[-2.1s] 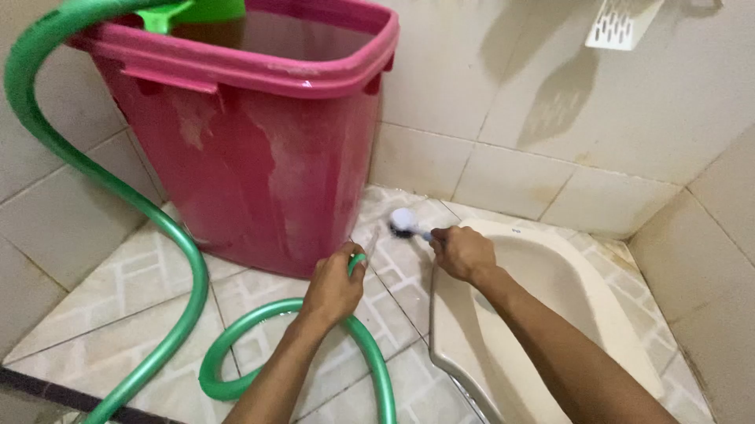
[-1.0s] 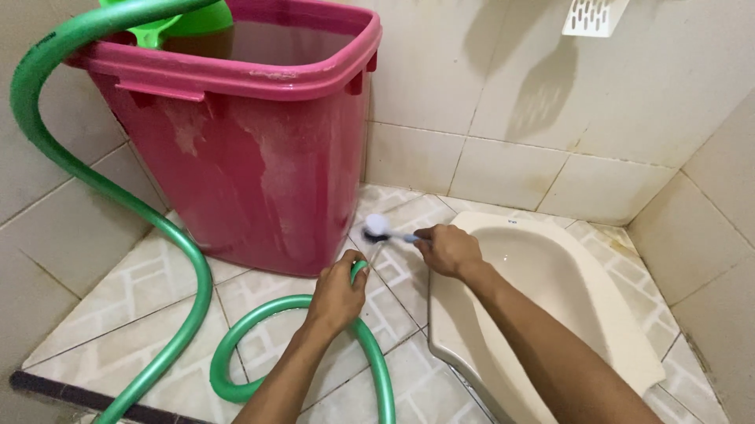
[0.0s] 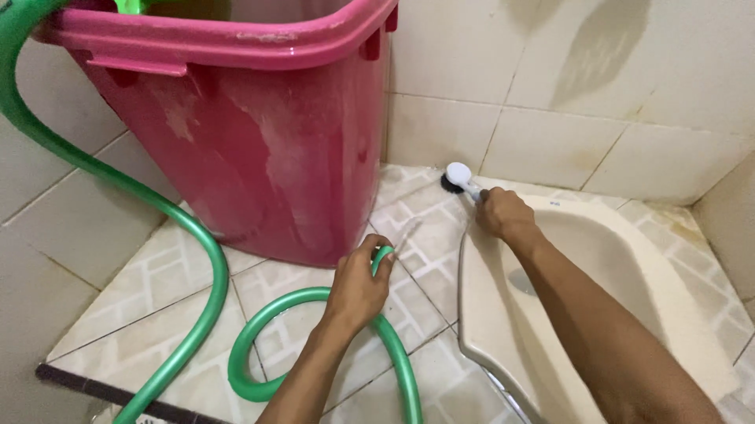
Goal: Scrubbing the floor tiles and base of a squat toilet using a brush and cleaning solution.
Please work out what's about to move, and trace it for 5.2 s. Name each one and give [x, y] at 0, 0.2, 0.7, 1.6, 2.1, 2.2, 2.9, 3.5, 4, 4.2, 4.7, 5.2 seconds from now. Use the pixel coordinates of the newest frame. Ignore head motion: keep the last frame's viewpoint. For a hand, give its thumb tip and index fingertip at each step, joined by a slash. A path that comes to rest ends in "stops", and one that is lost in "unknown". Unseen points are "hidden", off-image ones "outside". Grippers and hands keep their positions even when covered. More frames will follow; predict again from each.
white and blue scrub brush: [470, 187] [415, 225] [469, 201] [485, 202] [427, 271] [431, 264] [445, 251] [462, 205] [441, 288] [447, 240] [447, 280] [460, 216]
left hand: [391, 254]/[387, 246] [390, 252]/[387, 242] [402, 254]/[399, 246] [411, 271]/[409, 269] [412, 267]/[410, 261] [415, 269]/[413, 264] [414, 269]/[413, 262] [416, 279]/[416, 271] [421, 281]/[420, 272] [419, 289]/[422, 277] [422, 280]/[420, 274] [421, 295]/[422, 286]
right hand: [478, 202]/[481, 204] [442, 243]/[440, 239] [483, 216]/[486, 224] [503, 225]/[501, 221] [460, 287]/[447, 274] [462, 280]/[450, 268] [474, 272]/[478, 269] [475, 229]/[478, 229] [433, 356]/[439, 346] [439, 275]/[445, 276] [441, 340]/[447, 336] [454, 253]/[459, 255]

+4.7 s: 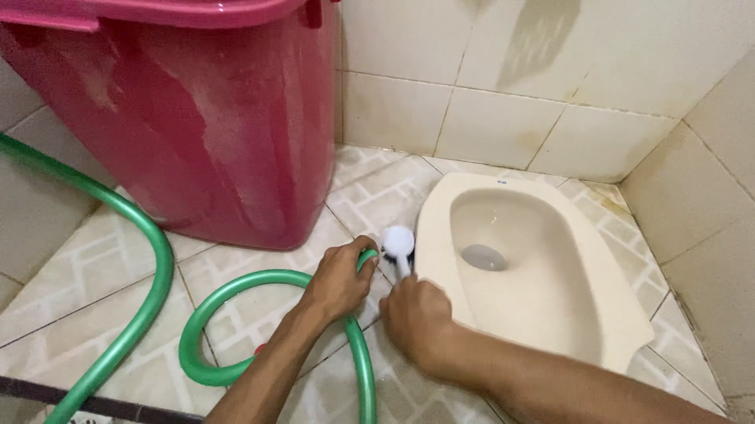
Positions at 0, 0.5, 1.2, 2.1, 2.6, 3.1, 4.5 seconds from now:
white and blue scrub brush: [402, 261] [416, 199] [373, 214] [279, 378] outside [399, 397] [372, 310]
green water hose: [164, 263] [153, 266] [140, 288] [128, 299] [119, 323] [158, 299] [136, 317]
left hand: [375, 260]/[375, 256] [376, 276]/[377, 267] [356, 303]/[355, 293] [290, 298]/[297, 294] [314, 265]/[319, 270] [335, 294]/[335, 279] [256, 350]/[267, 331]
right hand: [397, 320]/[404, 316] [411, 236]/[417, 237] [387, 264]/[397, 242] [293, 413]/[292, 411] outside outside [393, 343]/[406, 347]

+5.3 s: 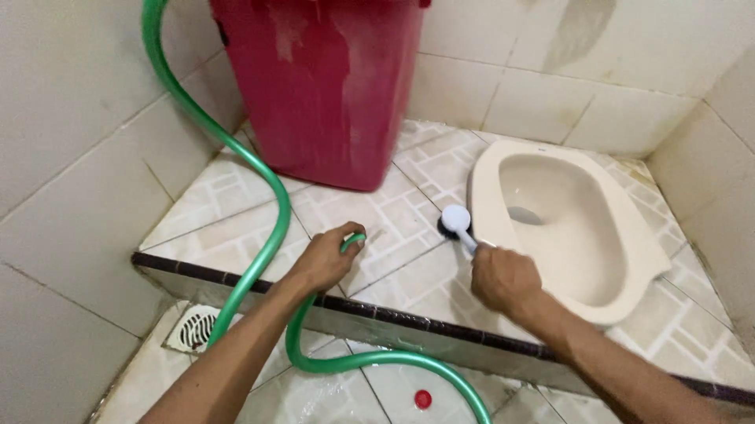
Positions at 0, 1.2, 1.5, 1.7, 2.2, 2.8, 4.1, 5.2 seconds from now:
white and blue scrub brush: [465, 236] [458, 218] [369, 264] [412, 223] [355, 214] [280, 182] [413, 183] [425, 272]
green water hose: [283, 210] [283, 210] [282, 206] [284, 203] [248, 188] [247, 189] [258, 193] [263, 203]
left hand: [359, 242]/[363, 231] [364, 247]/[366, 240] [349, 244]/[352, 235] [334, 229]/[336, 221] [257, 227]/[252, 221] [261, 226]/[263, 221] [375, 221]/[378, 218] [371, 253]/[375, 247]
right hand: [479, 262]/[489, 266] [467, 247]/[476, 242] [412, 289]/[407, 265] [426, 252]/[432, 236] [376, 242]/[381, 224] [305, 203]/[303, 196] [429, 201]/[433, 200] [469, 318]/[462, 277]

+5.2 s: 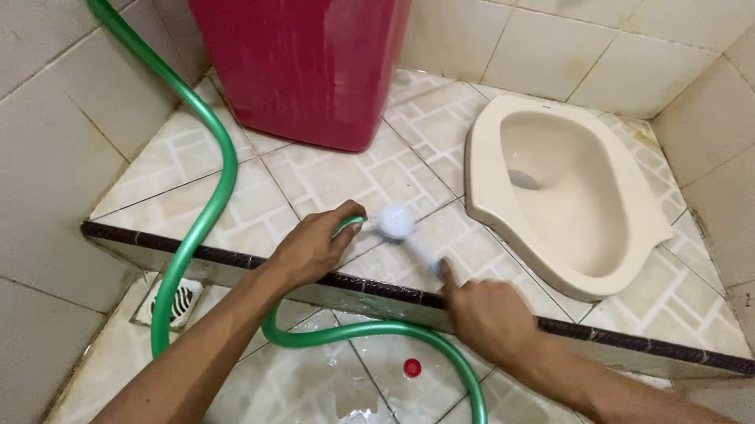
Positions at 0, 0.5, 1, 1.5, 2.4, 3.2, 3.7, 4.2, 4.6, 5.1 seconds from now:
white and blue scrub brush: [416, 245] [438, 250] [445, 277] [458, 287] [487, 265] [507, 259] [500, 289] [486, 257] [433, 251] [402, 214]
left hand: [358, 225]/[362, 219] [398, 229]/[403, 217] [414, 252]/[420, 241] [432, 253]/[438, 243] [426, 246]/[431, 237] [432, 249]/[437, 242] [441, 251]/[447, 242] [425, 243]/[430, 236] [379, 232]/[383, 225] [328, 224]/[333, 214]
right hand: [462, 293]/[455, 250] [468, 292]/[466, 255] [496, 321]/[489, 286] [502, 324]/[489, 289] [532, 300]/[521, 276] [546, 297]/[538, 281] [554, 319]/[543, 299] [529, 296]/[520, 275] [474, 269]/[462, 250] [433, 236]/[428, 226]

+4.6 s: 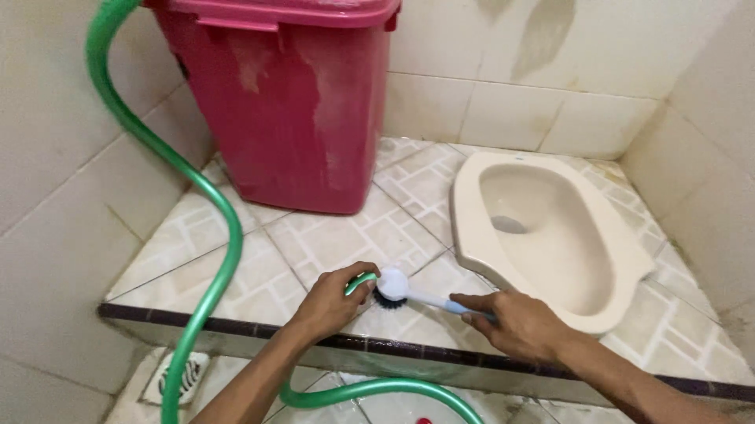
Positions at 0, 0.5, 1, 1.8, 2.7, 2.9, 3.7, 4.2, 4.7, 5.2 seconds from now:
white and blue scrub brush: [426, 298] [394, 264] [351, 293] [310, 289] [299, 313] [329, 232] [312, 222] [284, 226] [220, 241] [224, 215]
green water hose: [235, 238] [237, 234] [241, 236] [237, 230] [219, 215] [220, 211] [197, 202] [208, 216] [226, 212] [239, 202]
left hand: [373, 284]/[377, 277] [325, 279]/[331, 270] [302, 284]/[308, 276] [266, 298]/[272, 291] [249, 251]/[253, 246] [246, 241]/[249, 234] [214, 240]/[222, 236] [195, 262]/[203, 257] [178, 249]/[182, 247] [143, 271]/[149, 268]
right hand: [466, 312]/[454, 294] [424, 283]/[420, 274] [391, 295]/[372, 280] [349, 288]/[339, 278] [345, 312]/[336, 305] [357, 249]/[355, 243] [332, 237]/[338, 235] [310, 235]/[325, 233] [250, 243]/[249, 235] [250, 234]/[254, 237]

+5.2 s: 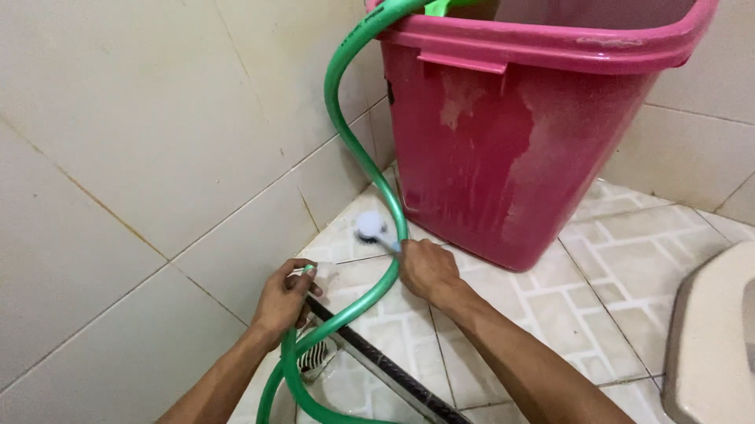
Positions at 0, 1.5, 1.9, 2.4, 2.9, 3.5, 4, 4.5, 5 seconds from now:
white and blue scrub brush: [385, 238] [385, 238] [362, 215] [374, 159] [391, 174] [411, 164] [415, 149] [419, 136] [387, 168]
green water hose: [401, 228] [391, 216] [393, 214] [391, 223] [389, 224] [392, 216] [397, 216] [400, 214] [400, 234]
left hand: [309, 274]/[314, 268] [347, 216]/[350, 212] [353, 227]/[355, 217] [357, 220]/[356, 216] [355, 207]/[354, 201] [363, 195]/[366, 191] stops
right hand: [403, 266]/[405, 267] [399, 274]/[404, 249] [377, 252]/[386, 231] [389, 180]/[401, 166] [402, 196]/[411, 196] [409, 185]/[412, 180] [411, 191]/[413, 169] [420, 175]/[424, 163] [381, 199]/[395, 198]

